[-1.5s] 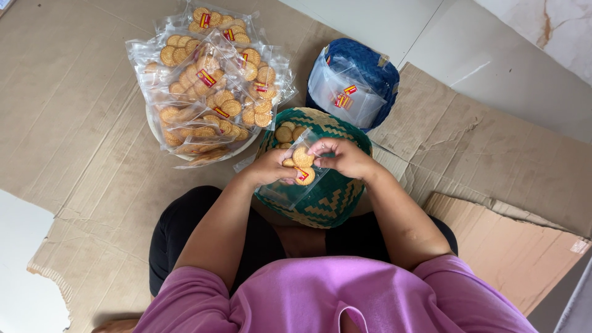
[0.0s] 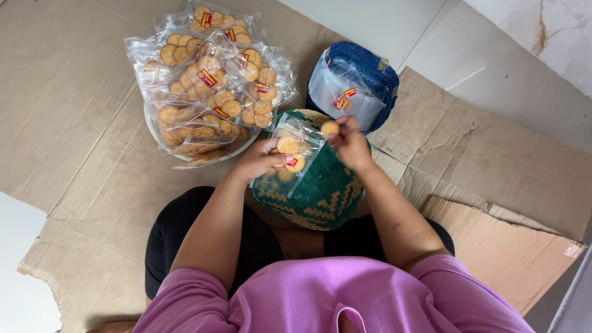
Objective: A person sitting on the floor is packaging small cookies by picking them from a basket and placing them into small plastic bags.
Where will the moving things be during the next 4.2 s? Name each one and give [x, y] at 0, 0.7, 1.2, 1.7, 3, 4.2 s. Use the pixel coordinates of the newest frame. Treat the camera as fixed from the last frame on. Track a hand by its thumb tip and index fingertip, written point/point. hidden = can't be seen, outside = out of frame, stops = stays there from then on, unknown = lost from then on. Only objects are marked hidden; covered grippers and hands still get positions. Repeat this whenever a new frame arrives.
clear plastic cookie bag with red label: [290, 157] [294, 160] [297, 166] [296, 165] [294, 138] [300, 142]
round golden cookie: [288, 145] [292, 152] [297, 156] [298, 154] [282, 133] [276, 140]
round golden cookie: [329, 130] [314, 149] [317, 157] [308, 162] [304, 129] [298, 138]
left hand: [293, 160]/[292, 148] [294, 165]/[294, 153] [298, 174]/[299, 157] [297, 170]/[297, 153] [278, 135]/[279, 137] [287, 155]/[286, 141]
right hand: [331, 133]/[338, 121] [316, 152]/[312, 141] [320, 147]/[318, 156] [316, 159]/[314, 152] [327, 148]/[319, 135] [320, 156]/[313, 146]

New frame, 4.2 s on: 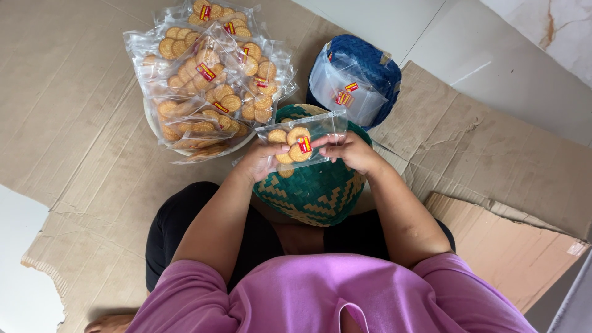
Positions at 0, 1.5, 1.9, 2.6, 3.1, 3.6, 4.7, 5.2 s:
clear plastic cookie bag with red label: [301, 140] [299, 141] [299, 141] [300, 143] [287, 127] [283, 120] [289, 130] [289, 132]
round golden cookie: [277, 138] [275, 138] [276, 137] [274, 138] [259, 126] [254, 125] hidden hidden
round golden cookie: [299, 136] [296, 136] [295, 136] [291, 136] [275, 122] [268, 119] [275, 124] [275, 126]
round golden cookie: [286, 170] [286, 170] [286, 170] [286, 170] [286, 170] [286, 172] [344, 110] [322, 128]
left hand: [287, 153]/[287, 139] [291, 148]/[287, 128] [292, 149]/[288, 126] [292, 149]/[287, 129] [277, 138]/[269, 124] [273, 134]/[265, 122] [276, 142]/[269, 128] [277, 144]/[270, 127]
right hand: [321, 154]/[313, 144] [318, 146]/[313, 141] [320, 150]/[311, 137] [321, 156]/[310, 142] [334, 124]/[332, 108] [296, 195]/[280, 180] [345, 114]/[353, 106] [332, 128]/[331, 118]

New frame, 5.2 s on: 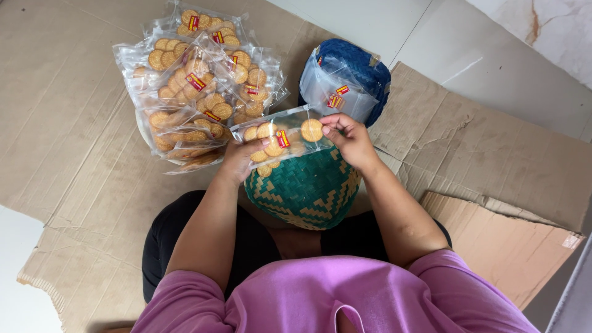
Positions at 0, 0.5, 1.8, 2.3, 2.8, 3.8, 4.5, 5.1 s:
clear plastic cookie bag with red label: [280, 136] [284, 144] [292, 146] [272, 126] [275, 127] [278, 135] [286, 141] [284, 139]
round golden cookie: [312, 130] [305, 145] [294, 140] [270, 119] [273, 121] [277, 128] [286, 134] [284, 130]
round golden cookie: hidden hidden hidden [295, 151] [298, 167] [309, 134] [300, 145] [301, 142]
left hand: [268, 147]/[261, 131] [276, 152]/[270, 129] [282, 152]/[278, 137] [260, 133]/[253, 125] [264, 138]/[256, 130] [266, 143]/[260, 132] [274, 150]/[268, 133] [272, 146]/[267, 133]
right hand: [323, 131]/[321, 121] [322, 150]/[323, 141] [311, 149]/[308, 137] [296, 170]/[292, 148] [302, 177]/[297, 162] [320, 128]/[316, 123] [307, 142]/[306, 143] [317, 136]/[321, 123]

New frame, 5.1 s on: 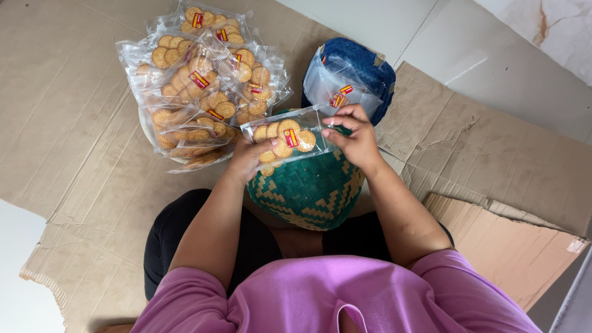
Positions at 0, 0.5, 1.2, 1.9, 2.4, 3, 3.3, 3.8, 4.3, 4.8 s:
clear plastic cookie bag with red label: [288, 137] [293, 142] [296, 145] [310, 163] [307, 166] [304, 164] [303, 165] [300, 165] [299, 170] [304, 161]
round golden cookie: [289, 129] [294, 136] [299, 141] hidden hidden hidden hidden hidden hidden hidden
round golden cookie: [305, 141] [308, 148] [307, 155] [321, 162] [316, 167] [312, 167] [307, 171] [306, 168] [303, 176] hidden
left hand: [276, 144]/[271, 131] [283, 149]/[277, 132] [286, 150]/[280, 130] [302, 184]/[308, 159] [305, 176]/[304, 166] [304, 175]/[306, 161] [300, 177]/[304, 159] [300, 179]/[304, 159] [299, 182]/[304, 166] [300, 172]/[305, 157]
right hand: [322, 134]/[325, 121] [322, 151]/[318, 144] [319, 152]/[315, 147] [321, 160]/[320, 154] [323, 161]/[319, 157] [320, 158]/[316, 157] [327, 162]/[312, 160] [311, 163]/[310, 157] [317, 177]/[308, 168] [319, 173]/[317, 167]

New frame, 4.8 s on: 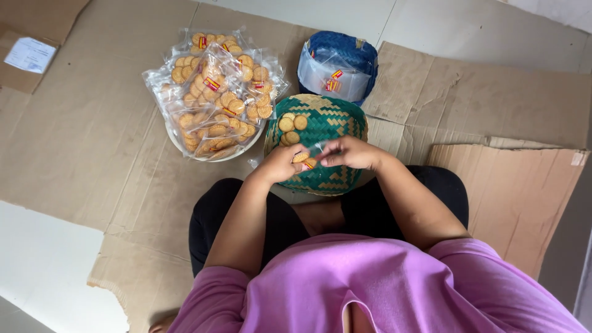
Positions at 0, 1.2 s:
clear plastic cookie bag with red label: [307, 158] [242, 125]
left hand: [305, 169]/[308, 154] [242, 133]/[235, 123]
right hand: [322, 166]/[319, 162] [299, 165]/[292, 153]

